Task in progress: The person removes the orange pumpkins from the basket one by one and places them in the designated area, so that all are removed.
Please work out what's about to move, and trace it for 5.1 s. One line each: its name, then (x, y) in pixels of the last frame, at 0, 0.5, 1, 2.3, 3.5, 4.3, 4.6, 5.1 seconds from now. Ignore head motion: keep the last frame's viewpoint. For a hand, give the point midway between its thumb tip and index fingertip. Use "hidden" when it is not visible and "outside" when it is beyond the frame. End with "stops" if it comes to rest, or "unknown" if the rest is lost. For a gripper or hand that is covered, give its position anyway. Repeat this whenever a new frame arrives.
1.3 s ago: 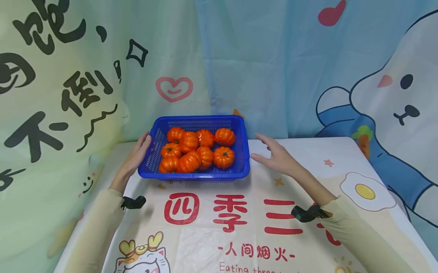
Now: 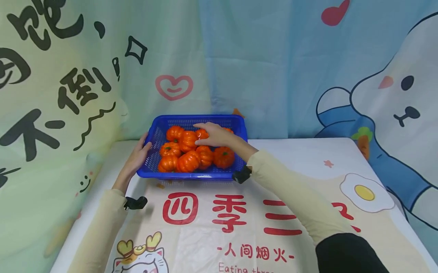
small orange pumpkin: (188, 141) (188, 141) (193, 131) (287, 157) (295, 156) (297, 159) (293, 164) (270, 148)
right hand: (201, 135) (192, 139) (199, 130) (293, 155) (302, 153) (297, 155) (293, 161) (273, 147)

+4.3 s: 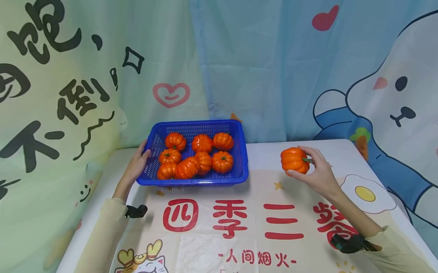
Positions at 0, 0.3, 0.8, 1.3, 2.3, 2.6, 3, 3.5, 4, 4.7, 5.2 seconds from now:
small orange pumpkin: (294, 162) (291, 167) (268, 152) (260, 148) stops
small orange pumpkin: (202, 144) (202, 144) (202, 144) (202, 144) (202, 144) (202, 144) (202, 144) (202, 144) (200, 143) (195, 137) (230, 157)
right hand: (295, 157) (292, 164) (272, 150) (263, 148) (270, 175) (269, 178) (250, 178) (208, 145) (201, 139) (198, 134) (238, 150)

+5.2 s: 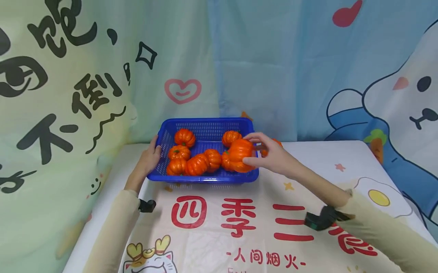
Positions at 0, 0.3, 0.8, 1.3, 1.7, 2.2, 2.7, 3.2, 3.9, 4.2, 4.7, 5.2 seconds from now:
small orange pumpkin: (241, 155) (286, 175) (300, 177) (306, 171) (307, 148) (305, 146) (307, 143) (308, 143) (307, 147) (302, 150) (299, 148) (296, 149)
right hand: (249, 149) (294, 166) (308, 170) (314, 164) (313, 143) (311, 141) (316, 139) (314, 140) (313, 143) (307, 147) (305, 147) (304, 147)

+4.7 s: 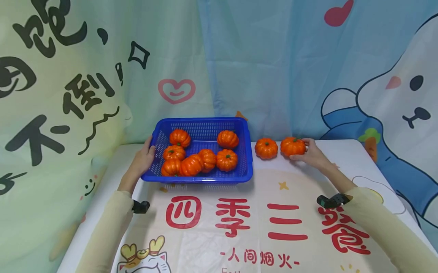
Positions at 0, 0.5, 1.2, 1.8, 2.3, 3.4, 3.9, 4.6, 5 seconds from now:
small orange pumpkin: (180, 139) (180, 139) (180, 139) (180, 139) (180, 139) (176, 138) (204, 129) (299, 172) (308, 172)
right hand: (299, 146) (298, 146) (284, 160) (225, 153) (191, 138) (182, 136) (211, 126) (310, 164) (320, 164)

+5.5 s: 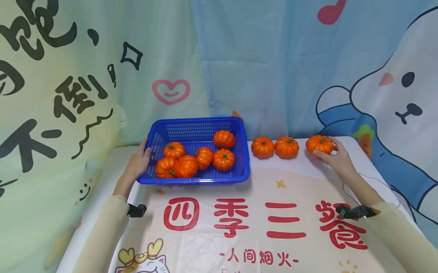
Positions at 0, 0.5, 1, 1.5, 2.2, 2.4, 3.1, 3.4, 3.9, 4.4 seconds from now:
small orange pumpkin: (186, 167) (186, 167) (186, 167) (186, 167) (186, 167) (186, 167) (186, 167) (187, 167) (188, 167) (203, 155)
right hand: (325, 143) (320, 142) (320, 145) (321, 141) (280, 165) (276, 170) (207, 160) (192, 163) (195, 165) (211, 153)

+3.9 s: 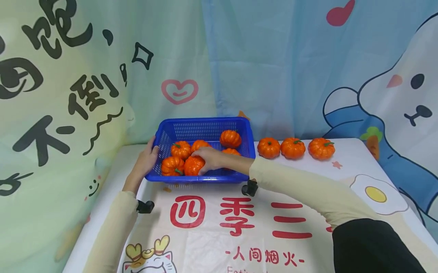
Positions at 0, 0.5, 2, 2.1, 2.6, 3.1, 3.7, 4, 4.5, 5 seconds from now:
small orange pumpkin: (194, 165) (210, 153) (288, 148) (288, 145) (289, 145) (287, 147) (288, 147) (288, 147) (289, 148) (289, 151)
right hand: (201, 164) (218, 151) (295, 147) (294, 144) (295, 144) (294, 145) (291, 145) stops

